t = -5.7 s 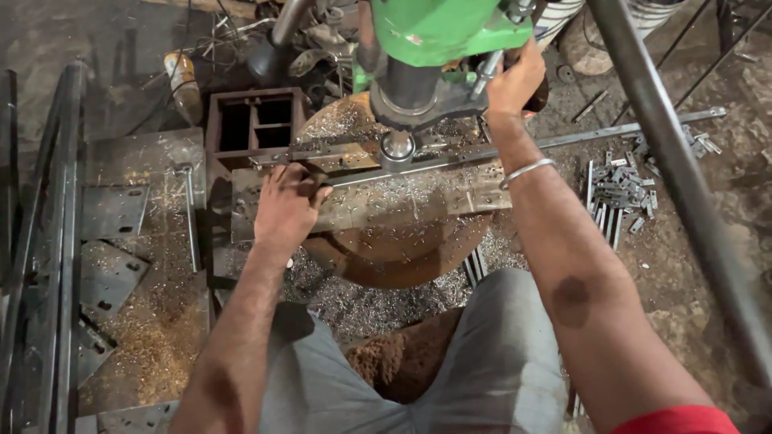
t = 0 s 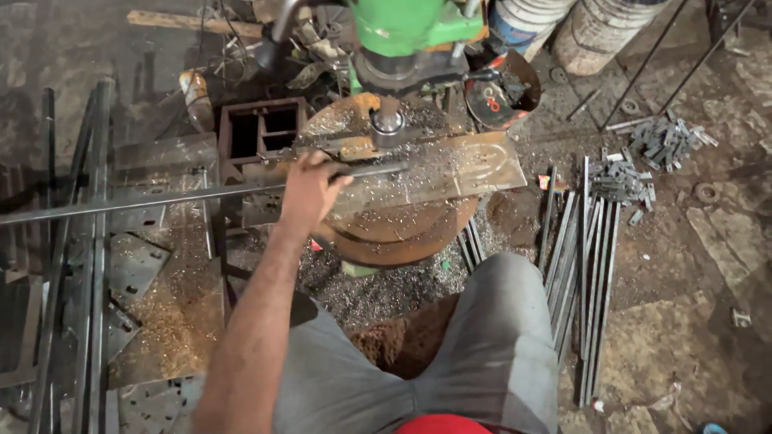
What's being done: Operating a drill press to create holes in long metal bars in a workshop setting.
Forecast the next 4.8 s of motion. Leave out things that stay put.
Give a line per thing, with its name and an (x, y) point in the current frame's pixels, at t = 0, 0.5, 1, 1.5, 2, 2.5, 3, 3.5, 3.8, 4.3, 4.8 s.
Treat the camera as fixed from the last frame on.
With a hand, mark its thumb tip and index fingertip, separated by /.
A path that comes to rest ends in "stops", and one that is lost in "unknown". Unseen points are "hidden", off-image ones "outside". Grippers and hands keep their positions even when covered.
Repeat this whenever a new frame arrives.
steel drill press feed handle: hidden hidden (640, 30) (555, 68) (542, 75) (557, 72) (534, 79) (546, 73) (547, 70) (529, 74) (526, 73)
left hand: (352, 181)/(342, 167) (342, 176)/(328, 165) (343, 173)/(329, 160) (343, 173)/(329, 161) (343, 171)/(330, 159) (343, 171)/(330, 163) (342, 169)/(332, 161) (343, 167)/(330, 158) (342, 167)/(329, 159) (332, 167)/(318, 159) (321, 168)/(311, 159)

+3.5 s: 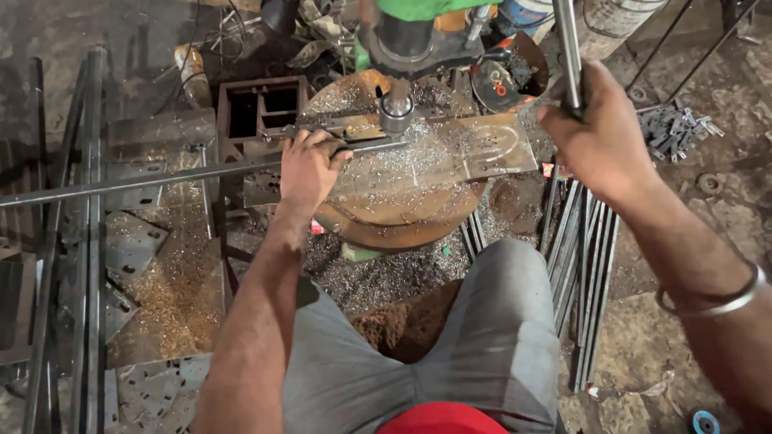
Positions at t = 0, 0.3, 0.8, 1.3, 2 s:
steel drill press feed handle: (569, 58) (569, 55) (549, 60) (546, 59) (515, 14)
left hand: (351, 156)/(338, 147) (350, 156)/(337, 148) (340, 156)/(325, 148) (329, 157)/(319, 147) (328, 166)/(315, 160)
right hand: (540, 116)/(559, 98) (539, 114)/(558, 100) (528, 102)/(543, 101) (527, 99)/(541, 96) (490, 31)/(500, 37)

